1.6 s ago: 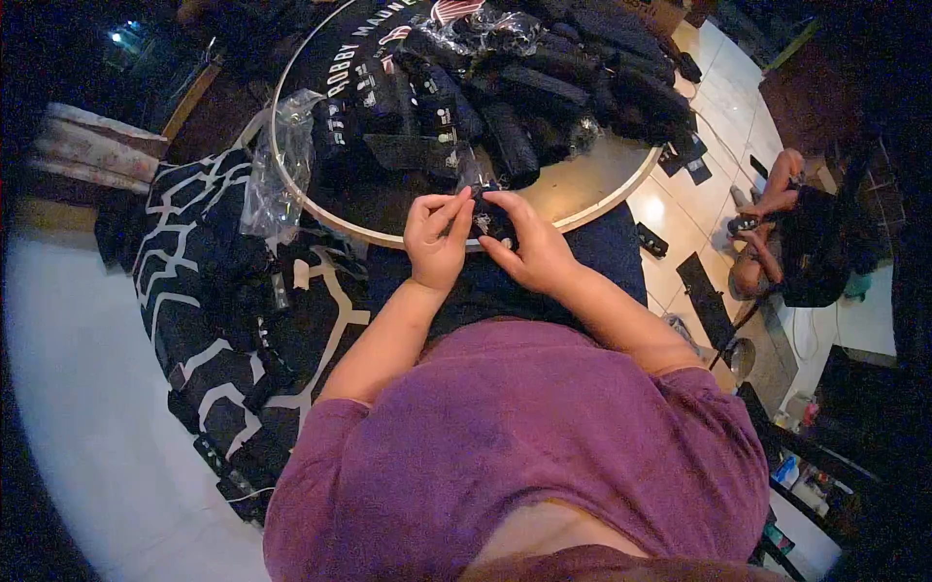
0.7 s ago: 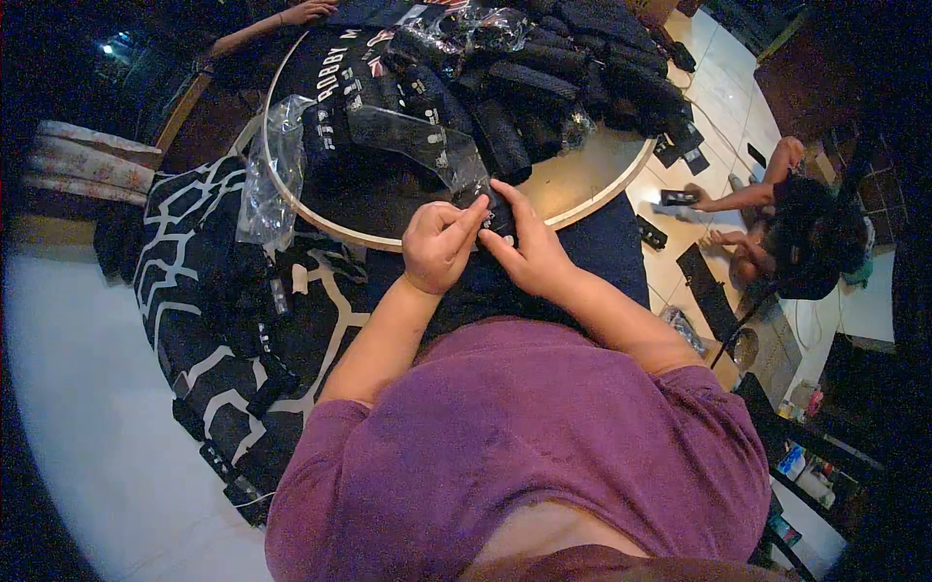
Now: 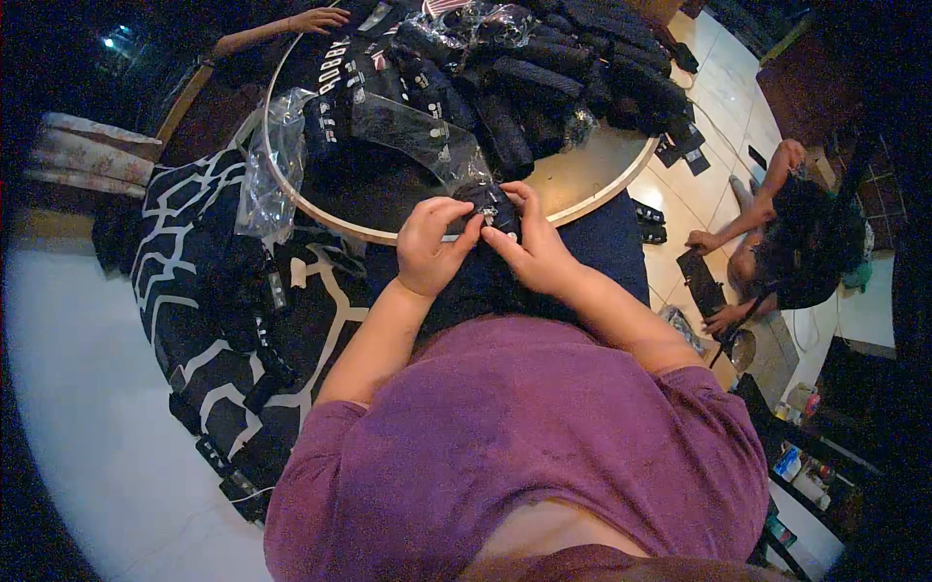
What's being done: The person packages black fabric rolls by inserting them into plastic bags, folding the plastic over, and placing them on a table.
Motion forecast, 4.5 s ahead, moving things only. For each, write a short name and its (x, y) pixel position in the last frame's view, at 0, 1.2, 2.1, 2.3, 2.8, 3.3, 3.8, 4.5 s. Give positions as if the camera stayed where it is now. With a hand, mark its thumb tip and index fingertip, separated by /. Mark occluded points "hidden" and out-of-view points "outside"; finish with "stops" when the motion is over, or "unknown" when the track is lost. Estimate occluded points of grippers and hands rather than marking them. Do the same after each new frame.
black fabric roll with label: (495, 215) (502, 220) (496, 220) (496, 220) (502, 218) (489, 222) (484, 220) (469, 222)
small clear plastic bag: (430, 143) (430, 134) (434, 136) (436, 136) (438, 133) (415, 136) (391, 168) (379, 162)
left hand: (480, 219)/(467, 202) (477, 217)/(481, 199) (480, 216)/(482, 199) (480, 216)/(483, 201) (488, 225)/(493, 210) (429, 199)/(425, 175) (476, 198)/(473, 185) (458, 189)/(451, 172)
right hand: (490, 233)/(509, 183) (495, 230)/(503, 187) (500, 228)/(486, 193) (498, 231)/(485, 195) (497, 230)/(511, 182) (490, 237)/(502, 191) (486, 240)/(490, 190) (478, 253)/(483, 202)

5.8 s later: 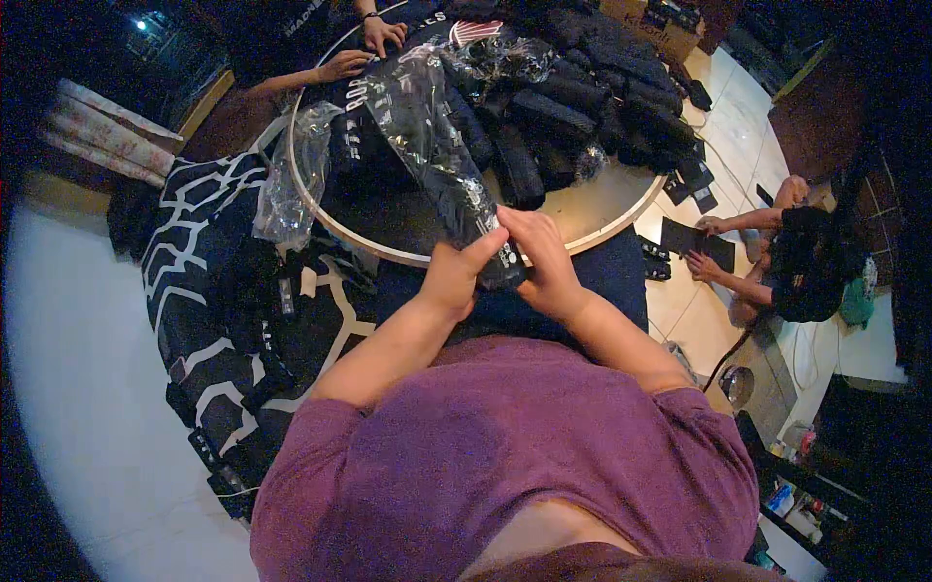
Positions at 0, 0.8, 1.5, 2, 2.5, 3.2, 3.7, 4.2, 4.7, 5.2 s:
black fabric roll with label: (478, 230) (476, 227) (471, 217) (457, 217) (442, 212) (438, 213) (405, 200) (423, 183) (515, 235) (491, 263)
small clear plastic bag: (441, 167) (446, 179) (459, 201) (452, 213) (441, 213) (441, 215) (420, 210) (451, 183) (528, 225) (496, 252)
left hand: (493, 226)/(497, 214) (463, 198)/(481, 189) (439, 200)/(474, 186) (415, 169)/(446, 176) (405, 164)/(432, 176) (406, 160)/(431, 172) (368, 152)/(394, 163) (351, 168)/(387, 148) (484, 291)/(466, 222) (505, 296)/(493, 226)
right hand: (508, 268)/(499, 213) (518, 259)/(506, 211) (515, 255)/(500, 204) (514, 251)/(506, 226) (503, 267)/(489, 248) (527, 272)/(507, 270) (540, 275)/(522, 273) (560, 223)/(558, 172) (564, 210)/(562, 181) (576, 184)/(584, 185)

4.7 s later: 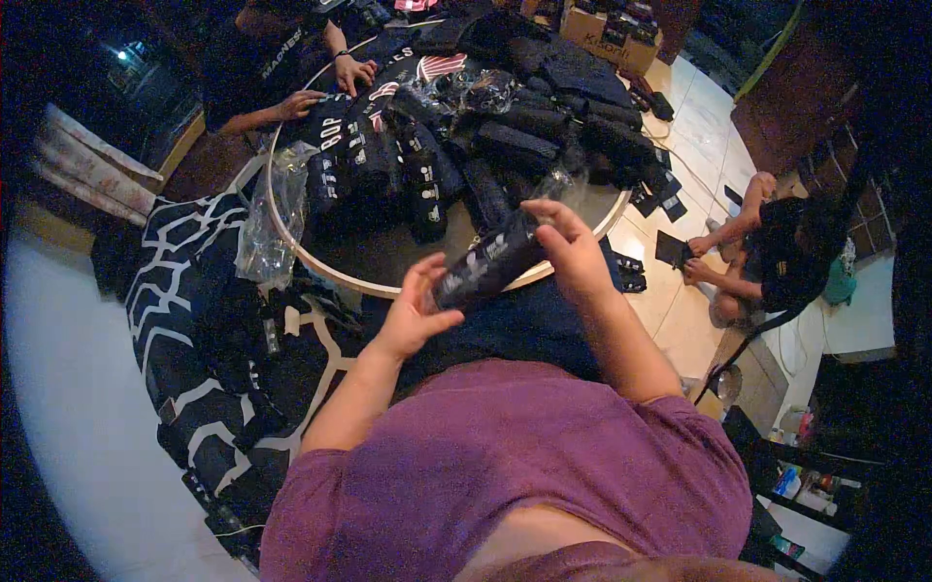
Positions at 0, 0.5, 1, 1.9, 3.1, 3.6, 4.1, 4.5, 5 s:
black fabric roll with label: (488, 262) (465, 289) (469, 289) (454, 299) (464, 133) (432, 92) stops
small clear plastic bag: (499, 252) (468, 279) (469, 277) (454, 296) (464, 126) (432, 92) stops
left hand: (461, 317)/(441, 253) (482, 320)/(466, 255) (485, 314)/(474, 264) (477, 320)/(428, 251) (382, 268)/(418, 263) (313, 315)/(341, 308) unknown
right hand: (530, 234)/(527, 207) (538, 209)/(546, 209) (473, 236)/(475, 225) (443, 278)/(451, 292) (467, 154)/(476, 121) (432, 100)/(442, 88) unknown

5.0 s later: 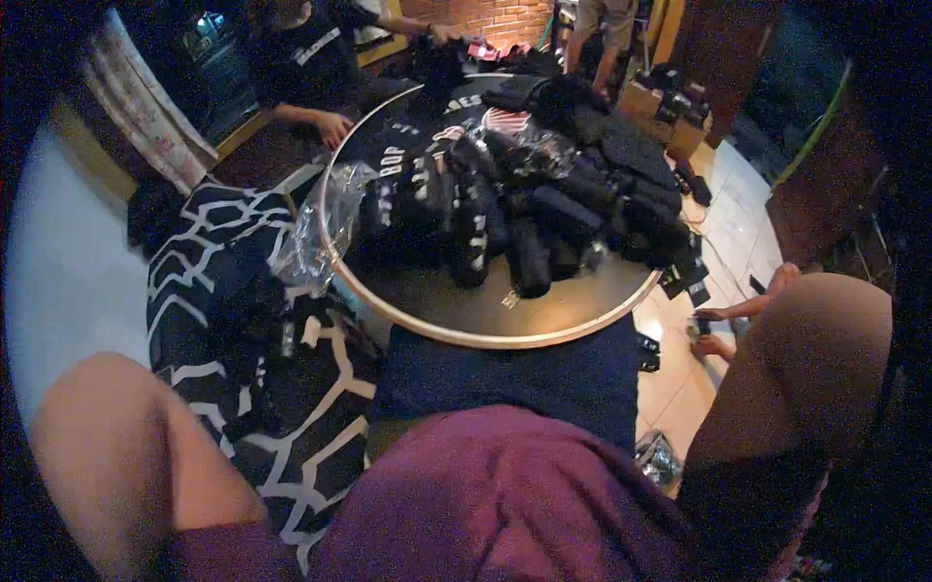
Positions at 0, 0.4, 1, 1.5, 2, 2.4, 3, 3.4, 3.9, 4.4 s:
large clear plastic bag: hidden hidden hidden hidden hidden hidden (347, 337) (312, 353) (238, 353) (456, 260)
bunch of small clear plastic bags: hidden hidden hidden hidden hidden hidden hidden (303, 337) (212, 325) (433, 231)

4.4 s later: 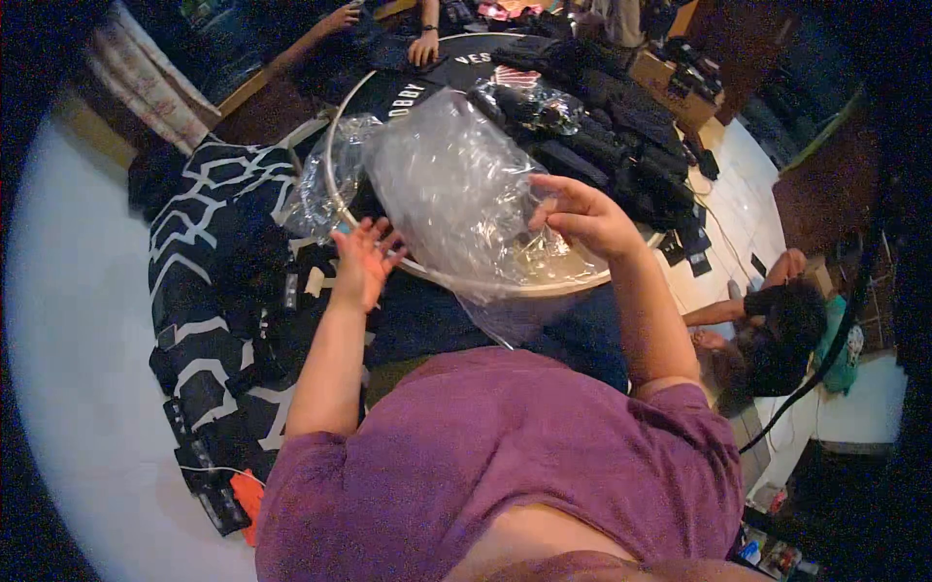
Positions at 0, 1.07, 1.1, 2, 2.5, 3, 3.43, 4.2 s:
large clear plastic bag: (466, 204) (501, 159) (500, 160) (482, 158) (483, 192) (449, 179) (399, 177) (328, 386)
bunch of small clear plastic bags: (444, 175) (455, 183) (454, 183) (451, 182) (474, 202) (506, 204) (558, 175) (478, 235)
left hand: (331, 231)/(374, 223) (387, 193)/(401, 191) (387, 194)/(403, 192) (370, 195)/(382, 189) (432, 222)/(426, 213) (355, 199)/(369, 196) (287, 216)/(298, 216) (293, 419)/(299, 421)
right hand: (552, 222)/(529, 180) (580, 194)/(588, 179) (578, 195)/(585, 180) (618, 181)/(604, 182) (520, 223)/(504, 207) (544, 229)/(538, 221) (575, 205)/(571, 196) (508, 243)/(510, 236)

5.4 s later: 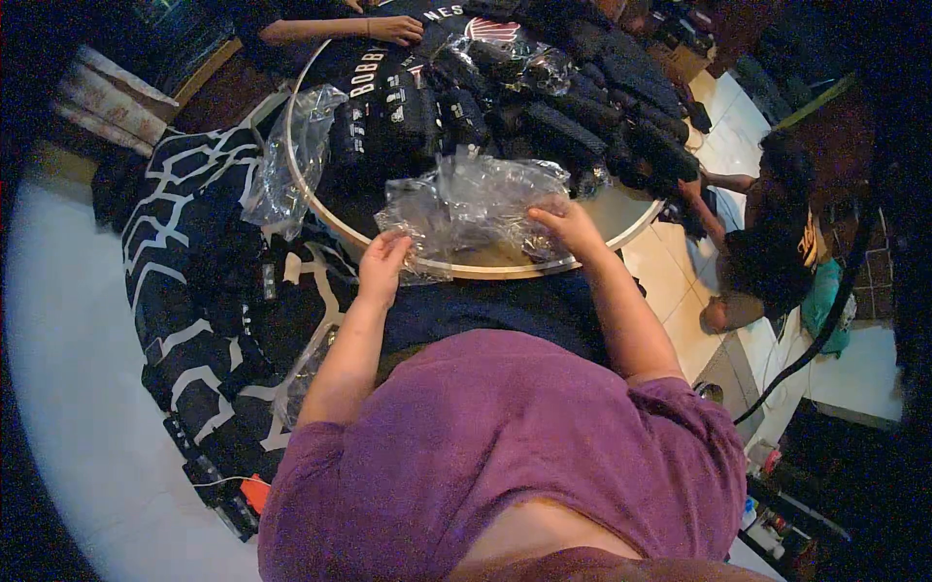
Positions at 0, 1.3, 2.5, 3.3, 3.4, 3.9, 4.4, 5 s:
bunch of small clear plastic bags: (473, 214) (466, 225) (476, 244) (497, 265) stops
small clear plastic bag: hidden hidden hidden (543, 174) (538, 176) (544, 176) (509, 152) (489, 158)
left hand: (407, 239)/(403, 231) (440, 235)/(434, 234) (418, 221)/(433, 221) (438, 211)/(401, 172) (476, 203)/(443, 152) (481, 205)/(478, 191) (464, 191)/(457, 187) (478, 173)/(479, 162)
right hand: (531, 214)/(531, 209) (485, 233)/(468, 205) (508, 210)/(503, 194) (594, 179)/(585, 168) (590, 185)/(581, 171) (636, 170)/(638, 157) (645, 150)/(639, 143) (527, 241)/(509, 223)

